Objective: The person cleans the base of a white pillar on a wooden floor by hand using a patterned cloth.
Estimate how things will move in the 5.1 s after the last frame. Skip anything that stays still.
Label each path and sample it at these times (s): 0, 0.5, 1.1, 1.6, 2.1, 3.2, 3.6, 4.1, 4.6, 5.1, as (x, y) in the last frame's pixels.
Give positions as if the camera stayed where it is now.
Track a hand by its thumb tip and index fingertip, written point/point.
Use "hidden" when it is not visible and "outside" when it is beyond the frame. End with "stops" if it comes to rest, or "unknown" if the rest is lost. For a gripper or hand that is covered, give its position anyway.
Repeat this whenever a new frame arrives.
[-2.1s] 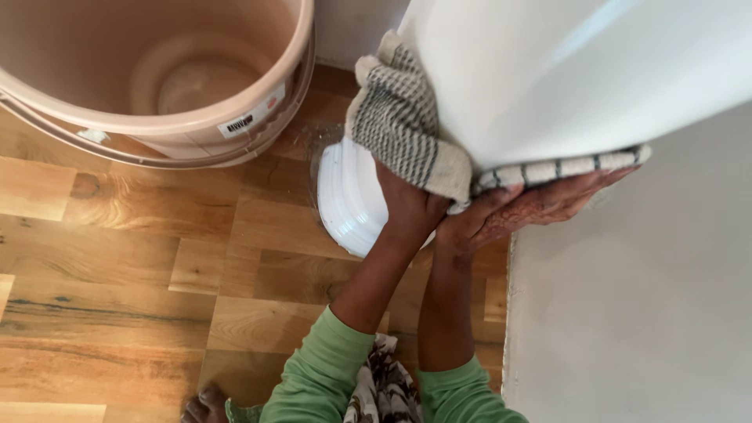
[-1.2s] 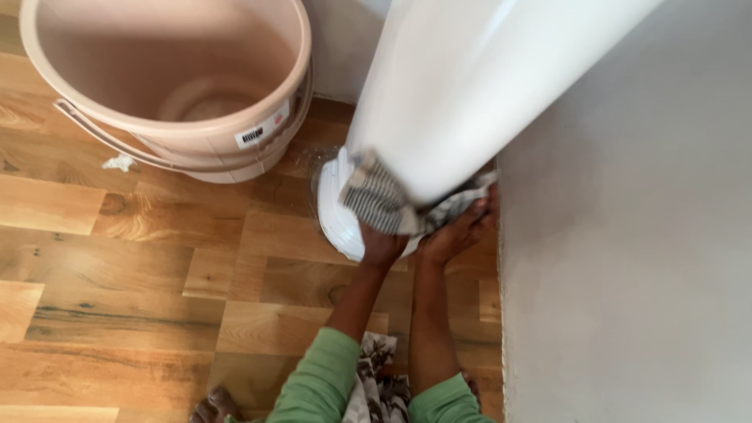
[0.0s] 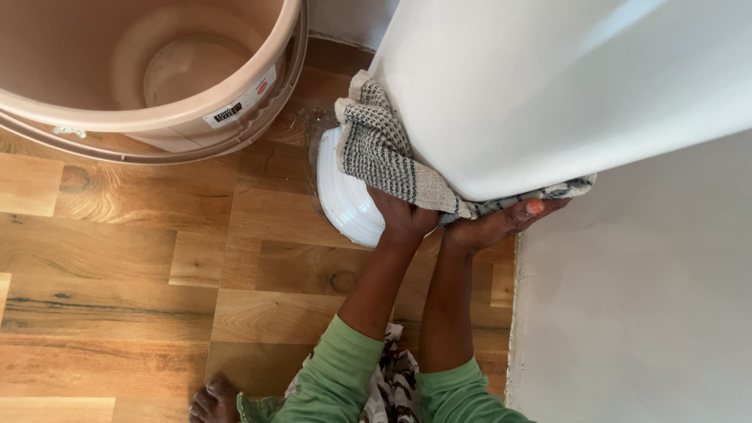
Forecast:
striped patterned cloth: (425, 186) (421, 193) (415, 198) (412, 201) (395, 200) (453, 185) (451, 163) (405, 184) (376, 209) (386, 221)
left hand: (435, 181)/(419, 162) (429, 185)/(412, 162) (423, 184)/(401, 157) (421, 187)/(394, 158) (400, 184)/(388, 165) (407, 165)/(395, 138) (399, 99)/(400, 86) (369, 148)/(365, 129) (365, 207)/(346, 192) (384, 220)/(370, 208)
right hand: (537, 214)/(574, 184) (515, 217)/(560, 200) (515, 222)/(551, 196) (477, 210)/(538, 210) (464, 201)/(512, 200) (537, 197)/(592, 172) (583, 151)/(641, 145) (526, 173)/(559, 151) (469, 175)/(490, 168) (490, 179)/(510, 165)

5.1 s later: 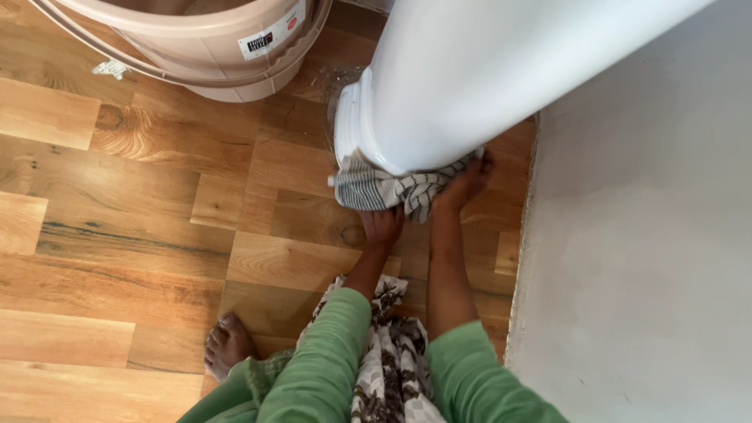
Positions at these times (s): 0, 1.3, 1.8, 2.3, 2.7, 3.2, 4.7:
striped patterned cloth: (397, 190) (401, 184) (440, 157) (384, 181) (393, 187) (420, 156) (434, 192)
left hand: (394, 194)/(381, 182) (402, 198)/(390, 180) (446, 141)/(432, 113) (406, 181)/(393, 162) (401, 193)/(387, 176) (438, 155)/(426, 131) (435, 210)/(428, 186)
right hand: (501, 148)/(520, 138) (475, 158)/(491, 158) unknown

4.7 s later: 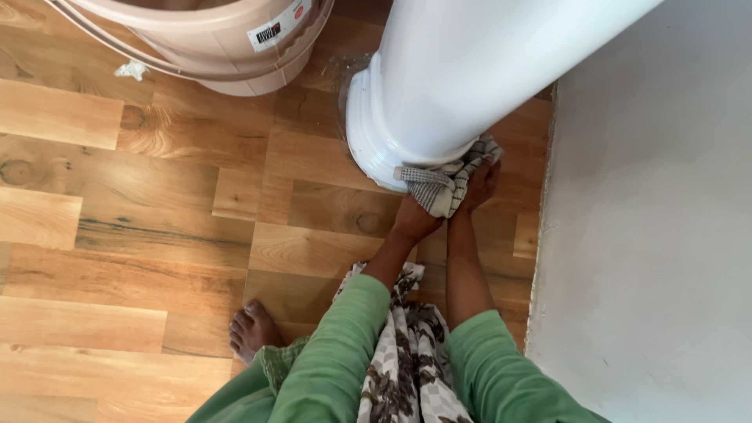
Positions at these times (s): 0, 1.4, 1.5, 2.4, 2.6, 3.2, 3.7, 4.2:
striped patterned cloth: (447, 186) (398, 185) (400, 193) (379, 192) (364, 193) (331, 157) (344, 174) (405, 208)
left hand: (449, 204)/(442, 179) (420, 189)/(405, 172) (414, 193)/(400, 176) (379, 197)/(365, 183) (370, 199)/(350, 186) (340, 171)/(332, 174) (356, 182)/(356, 182) (418, 225)/(414, 219)
right hand: (502, 151)/(517, 135) (478, 159)/(503, 159) (469, 166)/(496, 168) (409, 188)/(431, 179) (382, 188)/(401, 169) (354, 107)/(353, 75) (348, 147)/(346, 136) (419, 209)/(406, 198)

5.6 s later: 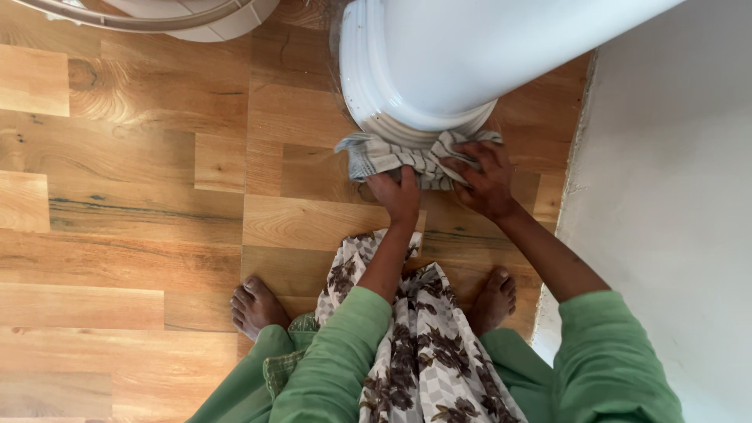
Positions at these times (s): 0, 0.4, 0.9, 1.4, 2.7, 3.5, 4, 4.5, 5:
striped patterned cloth: (414, 160) (419, 103) (418, 148) (428, 162) (313, 91) (416, 152) (483, 131) (428, 120) (417, 137)
left hand: (409, 165)/(381, 150) (421, 128)/(408, 101) (426, 165)/(420, 140) (416, 168)/(390, 149) (309, 100)/(300, 91) (407, 161)/(403, 152) (417, 120)/(408, 127) (392, 98)/(372, 70) (418, 144)/(392, 123)
right hand: (454, 176)/(441, 162) (455, 148)/(441, 127) (440, 172)/(436, 156) (465, 164)/(463, 147) (329, 44)/(328, 12) (450, 173)/(428, 160) (553, 88)/(569, 76) (510, 80)/(514, 78) (468, 127)/(476, 121)

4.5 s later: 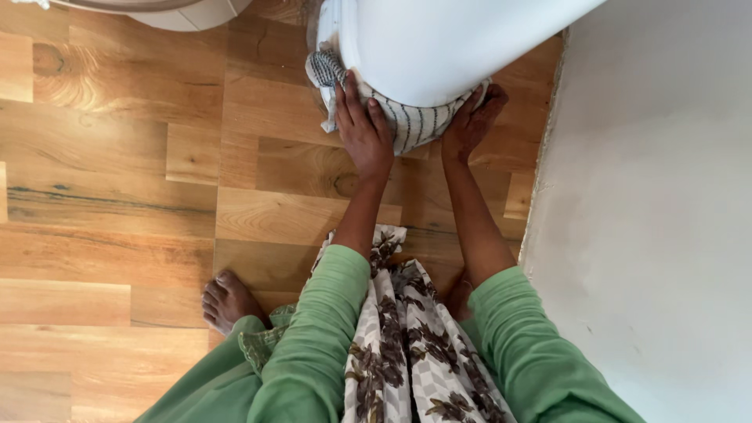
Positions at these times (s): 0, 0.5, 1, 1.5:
striped patterned cloth: (405, 121) (395, 138) (343, 120) (390, 121)
left hand: (371, 99)/(353, 72) (397, 144)/(372, 123) (336, 139)/(324, 118) (368, 136)/(359, 111)
right hand: (481, 85)/(484, 85) (443, 129)/(450, 124) (349, 146)/(353, 124) (385, 144)/(370, 125)

